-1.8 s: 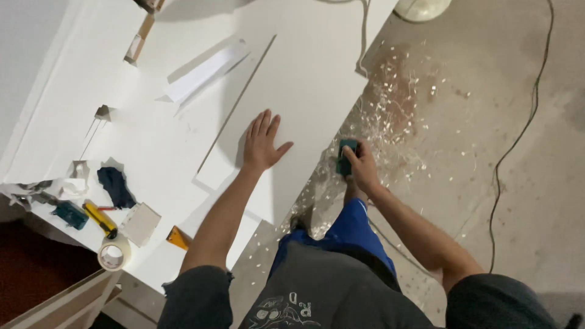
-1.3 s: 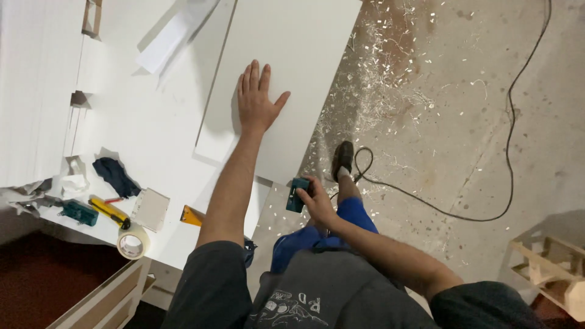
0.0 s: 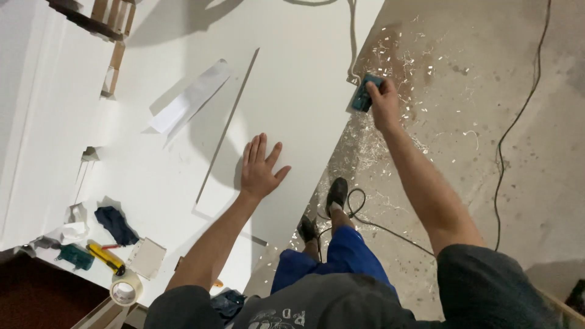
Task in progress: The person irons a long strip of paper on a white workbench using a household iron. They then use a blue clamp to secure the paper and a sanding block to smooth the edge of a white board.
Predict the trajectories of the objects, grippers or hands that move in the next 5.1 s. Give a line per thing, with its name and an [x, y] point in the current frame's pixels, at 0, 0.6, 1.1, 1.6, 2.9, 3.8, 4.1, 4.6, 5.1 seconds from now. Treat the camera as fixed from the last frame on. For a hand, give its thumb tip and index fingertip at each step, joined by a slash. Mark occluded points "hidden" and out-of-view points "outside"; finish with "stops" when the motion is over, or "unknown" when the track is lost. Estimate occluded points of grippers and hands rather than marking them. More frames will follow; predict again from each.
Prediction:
teal edge trimmer: [367, 92] [319, 38] stops
wooden sanding block: hidden outside outside [288, 175] [275, 254] [285, 294] [295, 296] [311, 290] [317, 275]
piece of sandpaper: [146, 259] [146, 259] [146, 259] [146, 259] [145, 252] [270, 291] [287, 288] [299, 284] [306, 272]
left hand: [291, 165]/[281, 142] [293, 161]/[282, 138] [288, 161]/[277, 141] [273, 159]/[268, 148] [145, 260]/[128, 257] [276, 311]/[274, 299] [290, 311]/[290, 301] [302, 302]/[306, 290] [312, 280]/[311, 270]
right hand: [364, 83]/[371, 81] [314, 22]/[323, 25] outside [283, 187]/[287, 172] [269, 268]/[273, 248] [281, 301]/[277, 292] [292, 299]/[289, 290] [305, 304]/[311, 271] [321, 293]/[320, 272]

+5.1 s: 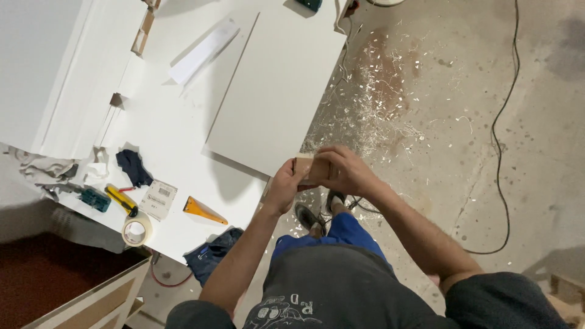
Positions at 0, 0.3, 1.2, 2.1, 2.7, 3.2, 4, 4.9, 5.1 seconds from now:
wooden sanding block: [314, 169] [317, 169] [326, 158] [290, 174] [288, 171] [303, 141] [344, 32] [302, 143] [292, 167]
piece of sandpaper: [305, 168] [306, 167] [324, 157] [288, 174] [286, 171] [301, 140] [343, 32] [300, 143] [290, 166]
left hand: [309, 165]/[309, 162] [310, 166]/[311, 164] [304, 139]/[291, 129] [289, 116]/[279, 96] stops
right hand: [319, 183]/[316, 159] [317, 188]/[317, 155] [321, 155]/[323, 142] [286, 180]/[291, 171] [288, 174]/[290, 163] [300, 141]/[303, 131] [334, 43]/[342, 33] [297, 150]/[300, 141] [290, 174]/[291, 165]

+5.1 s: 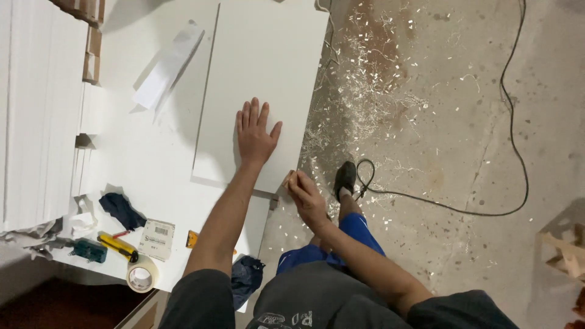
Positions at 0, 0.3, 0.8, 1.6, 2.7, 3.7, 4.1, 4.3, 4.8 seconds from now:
wooden sanding block: [292, 180] [285, 197] [267, 200] [236, 204] [247, 204] stops
piece of sandpaper: [289, 180] [282, 197] hidden hidden [260, 204] stops
orange scraper: [192, 239] [192, 239] [192, 239] [192, 239] [282, 216] [299, 150] [313, 90] [318, 66] [328, 32]
left hand: [282, 122]/[266, 104] [281, 123]/[266, 105] [279, 124]/[265, 106] [181, 242]/[181, 255] [268, 122]/[261, 108] stops
right hand: [291, 189]/[290, 180] [285, 205]/[284, 198] [240, 216]/[235, 211] [236, 230]/[232, 226] [282, 209]/[277, 211] [298, 138]/[294, 145] [312, 76]/[308, 86] [317, 50]/[314, 61] [330, 14]/[324, 25]

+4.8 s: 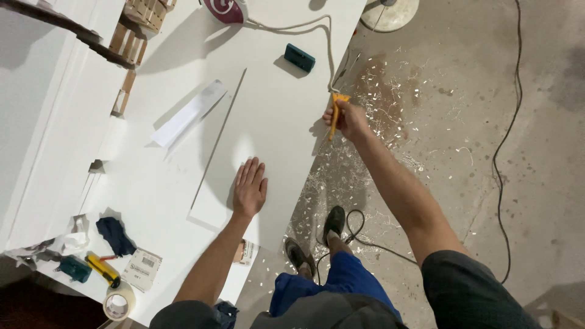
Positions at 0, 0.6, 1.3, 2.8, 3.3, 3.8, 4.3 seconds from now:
wooden sanding block: [239, 251] [239, 251] [239, 251] [307, 255] [282, 247] stops
piece of sandpaper: [248, 253] [248, 253] [248, 253] [303, 251] [279, 244] stops
orange scraper: [336, 113] [312, 203] [208, 269] [184, 253] stops
left hand: [268, 178]/[263, 164] [281, 188]/[287, 183] [217, 271]/[214, 268] [276, 187]/[267, 171] [282, 179]/[273, 159] stops
right hand: [340, 99]/[334, 106] [311, 209]/[310, 209] [225, 285]/[228, 274] [310, 247]/[310, 237] [281, 252]/[283, 243] [282, 246]/[281, 238] [280, 246]/[278, 239]

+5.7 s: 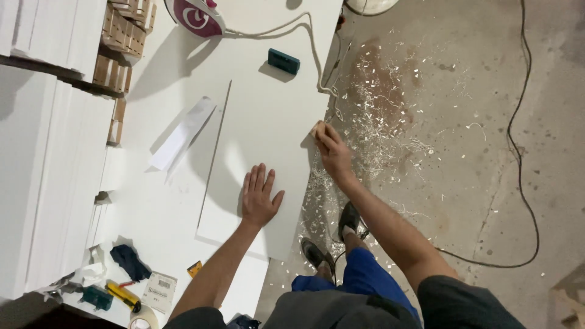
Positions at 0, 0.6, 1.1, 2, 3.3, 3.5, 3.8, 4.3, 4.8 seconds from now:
wooden sanding block: [319, 131] [321, 114] [312, 145] [285, 261] [250, 274] [251, 280] [249, 272] [257, 275] [257, 275]
piece of sandpaper: [316, 131] [318, 114] [310, 146] [282, 262] hidden hidden hidden [273, 274] [273, 274]
orange scraper: [196, 270] [196, 270] [196, 270] [196, 270] [196, 270] [196, 270] [216, 272] [247, 277] [280, 282]
left hand: [285, 191]/[274, 171] [285, 191]/[273, 171] [283, 191]/[274, 174] [284, 189]/[274, 172] [278, 187]/[274, 173] [278, 188]/[274, 174] [274, 188]/[272, 172] [249, 197]/[250, 187] [273, 187]/[263, 172]
right hand: [313, 133]/[314, 123] [315, 123]/[315, 116] [307, 156]/[306, 148] [282, 275]/[281, 268] [250, 285]/[250, 279] [246, 291]/[247, 283] [239, 294]/[242, 290] [213, 305]/[218, 297] [277, 294]/[276, 289]

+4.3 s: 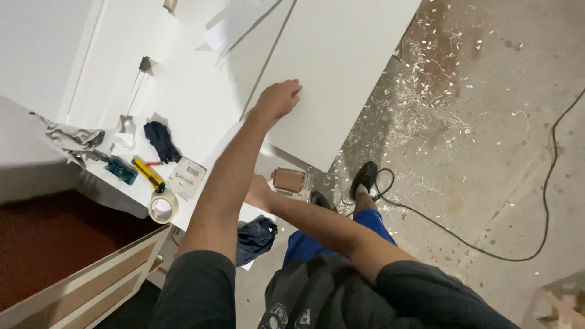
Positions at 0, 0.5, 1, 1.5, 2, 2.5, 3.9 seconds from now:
orange scraper: [280, 178] [315, 186] [315, 190] [332, 159] [380, 78] [426, 20] [250, 202]
left hand: [298, 97]/[300, 89] [328, 89]/[322, 69] [329, 87]/[323, 68] [330, 86]/[325, 68] [331, 85]/[327, 66] [331, 84]/[326, 65] [237, 146]/[233, 148]
right hand: [240, 196]/[245, 191] [311, 195]/[309, 193] [316, 185]/[310, 184] [335, 149]/[328, 151] [387, 64]/[378, 68] [437, 4]/[427, 9] [254, 191]/[252, 187]

